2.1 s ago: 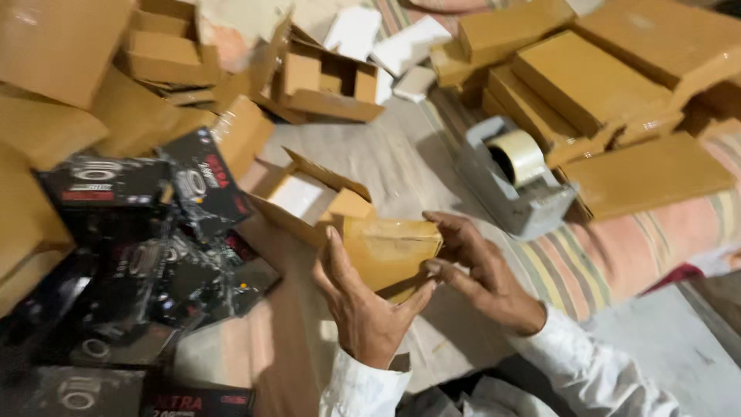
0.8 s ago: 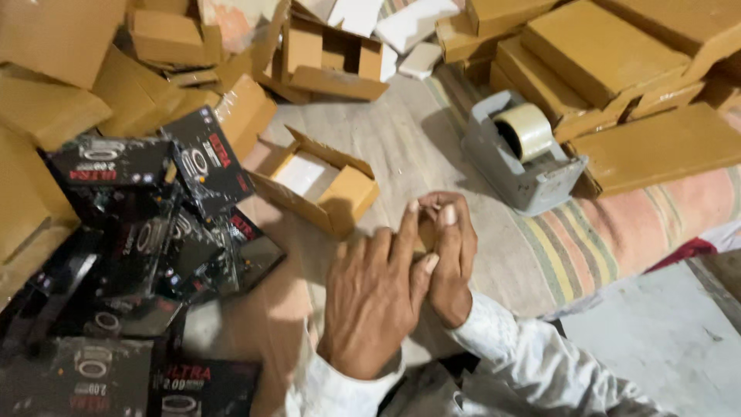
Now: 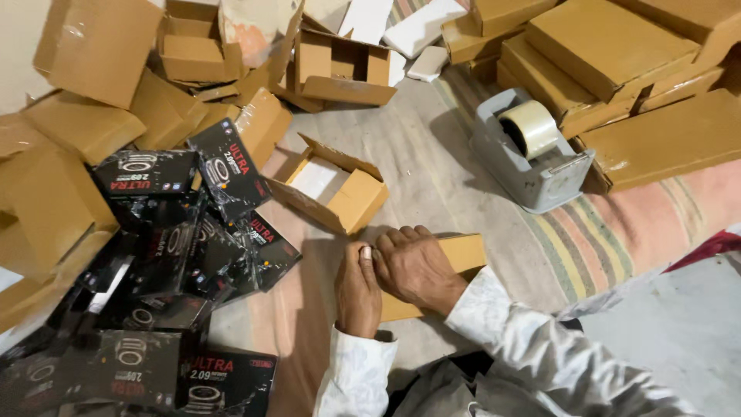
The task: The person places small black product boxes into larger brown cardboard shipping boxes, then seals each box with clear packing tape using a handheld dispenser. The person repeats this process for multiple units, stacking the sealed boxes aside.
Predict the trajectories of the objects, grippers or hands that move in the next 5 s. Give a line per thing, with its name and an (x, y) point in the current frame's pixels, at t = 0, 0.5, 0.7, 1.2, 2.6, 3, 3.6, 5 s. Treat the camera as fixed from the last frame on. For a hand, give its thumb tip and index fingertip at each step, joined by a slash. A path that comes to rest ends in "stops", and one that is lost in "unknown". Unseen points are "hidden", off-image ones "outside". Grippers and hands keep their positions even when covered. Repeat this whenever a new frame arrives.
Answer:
closed brown cardboard box: (423, 276) (396, 254) (402, 248) (397, 250) (408, 218) (409, 216) (402, 213) (622, 127)
left hand: (365, 248)/(367, 243) (365, 242)/(353, 229) (390, 248)/(374, 227) (400, 291)/(370, 241) (394, 211)/(384, 197) (389, 211)/(377, 196) (388, 254)/(369, 221) (356, 254)/(355, 249)
right hand: (376, 253)/(390, 250) (402, 260)/(423, 214) (416, 244)/(421, 215) (431, 285)/(428, 238) (422, 197)/(425, 178) (424, 202)/(429, 179) (439, 250)/(422, 182) (693, 142)/(719, 124)

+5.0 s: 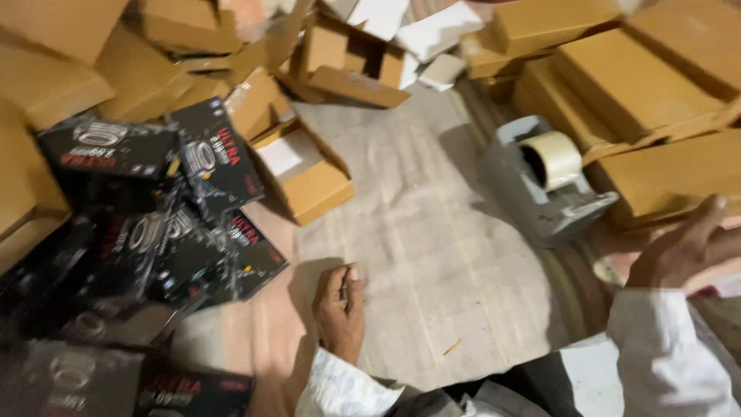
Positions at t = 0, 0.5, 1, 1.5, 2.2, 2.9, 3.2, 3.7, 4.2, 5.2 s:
brown cardboard box with white insert: (299, 169) (278, 166) (323, 216) (374, 247) (374, 247) (385, 217) (413, 266) (381, 266) (415, 248) (458, 241)
black ULTRA product box: (214, 155) (214, 155) (214, 155) (194, 149) (445, 267) (453, 214) (408, 224) (388, 239) (406, 235) hidden
left hand: (355, 272)/(353, 266) (327, 273)/(330, 277) (312, 268)/(316, 267) (192, 174)/(222, 166) (307, 209)/(336, 199) (323, 202)/(325, 177) (342, 267)/(338, 218) (335, 280)/(341, 249) (362, 305)/(377, 254) (541, 256)/(463, 194)
right hand: (711, 203)/(736, 189) (288, 218)/(285, 159) (362, 236)/(367, 225) (450, 281)/(445, 248) (511, 257)/(504, 236) (479, 185)/(487, 171) (435, 186)/(431, 177) (430, 197)/(438, 150) (462, 246)/(458, 232) (618, 183)/(635, 178)

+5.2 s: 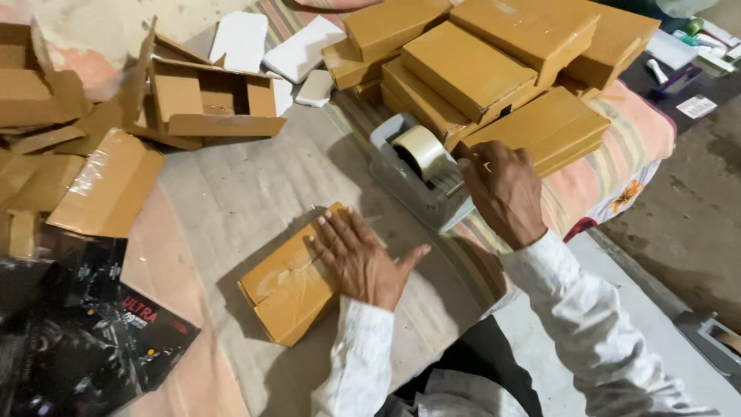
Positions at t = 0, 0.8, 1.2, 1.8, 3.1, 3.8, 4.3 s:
brown cardboard box with white insert: (301, 276) (325, 253) (326, 244) (317, 234) (236, 277) (237, 258) (232, 271)
strip of clear packing tape: hidden (471, 187) (474, 196) (477, 209) (284, 255) (281, 262) (278, 268)
left hand: (426, 246)/(344, 207) (447, 216)/(372, 187) (444, 219)/(375, 188) (441, 215)/(371, 191) (326, 302)/(261, 270) (321, 299)/(261, 277) (278, 290)/(244, 275)
right hand: (467, 164)/(479, 155) (477, 189)/(485, 175) (479, 193)/(482, 196) (474, 197)/(478, 203) (294, 245)/(305, 198) (256, 268)/(255, 226) (292, 240)/(294, 198)

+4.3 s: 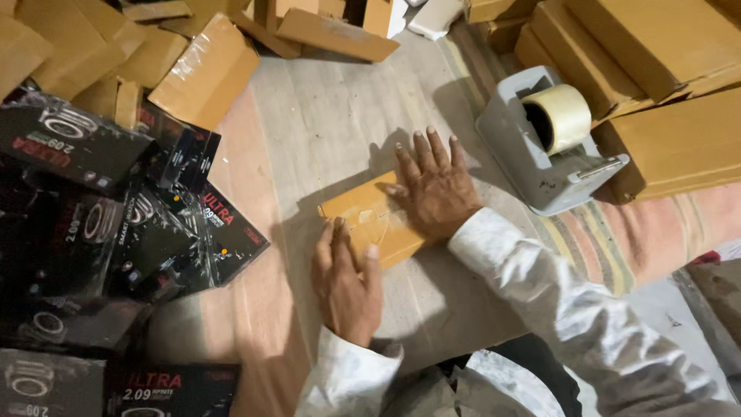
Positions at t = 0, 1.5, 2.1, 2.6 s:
brown cardboard box with white insert: (382, 218) (389, 204) (391, 218) (439, 235)
strip of clear packing tape: (370, 218) hidden (398, 222) (445, 239)
left hand: (371, 242)/(336, 215) (349, 199)/(334, 177) (350, 232)/(314, 215) (368, 300)/(373, 256)
right hand: (389, 192)/(401, 146) (355, 203)/(362, 166) (449, 206)/(483, 180) (461, 256)/(468, 214)

